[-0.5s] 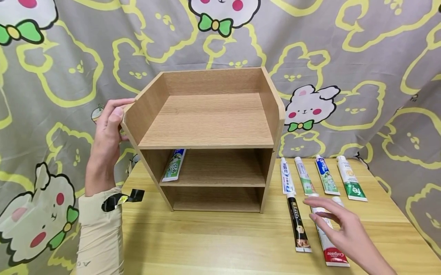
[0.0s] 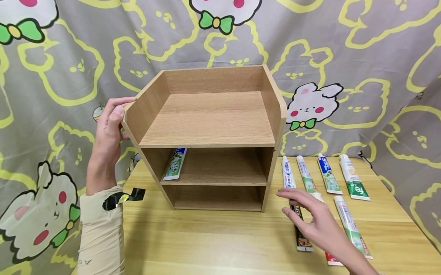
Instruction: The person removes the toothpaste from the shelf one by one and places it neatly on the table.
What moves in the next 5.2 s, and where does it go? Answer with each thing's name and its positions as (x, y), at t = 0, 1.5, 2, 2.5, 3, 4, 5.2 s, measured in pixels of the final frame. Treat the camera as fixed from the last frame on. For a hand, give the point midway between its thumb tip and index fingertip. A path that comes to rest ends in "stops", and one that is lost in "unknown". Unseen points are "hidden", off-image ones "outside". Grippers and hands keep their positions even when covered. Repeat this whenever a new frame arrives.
blue and green Crest toothpaste tube: (176, 163) (176, 163) (176, 163) (175, 164) (174, 164) (183, 162) (195, 184)
right hand: (282, 203) (206, 174) (189, 163) (179, 156) (171, 157) (177, 161) (189, 188)

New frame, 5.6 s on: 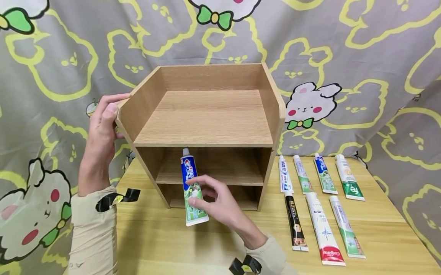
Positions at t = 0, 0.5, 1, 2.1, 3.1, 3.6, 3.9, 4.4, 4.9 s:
blue and green Crest toothpaste tube: (193, 189) (207, 193) (228, 194) (270, 206) (319, 215) (344, 213) (357, 213) (367, 222) (370, 230)
right hand: (187, 194) (205, 200) (225, 203) (271, 212) (321, 216) (348, 214) (359, 212) (371, 219) (374, 228)

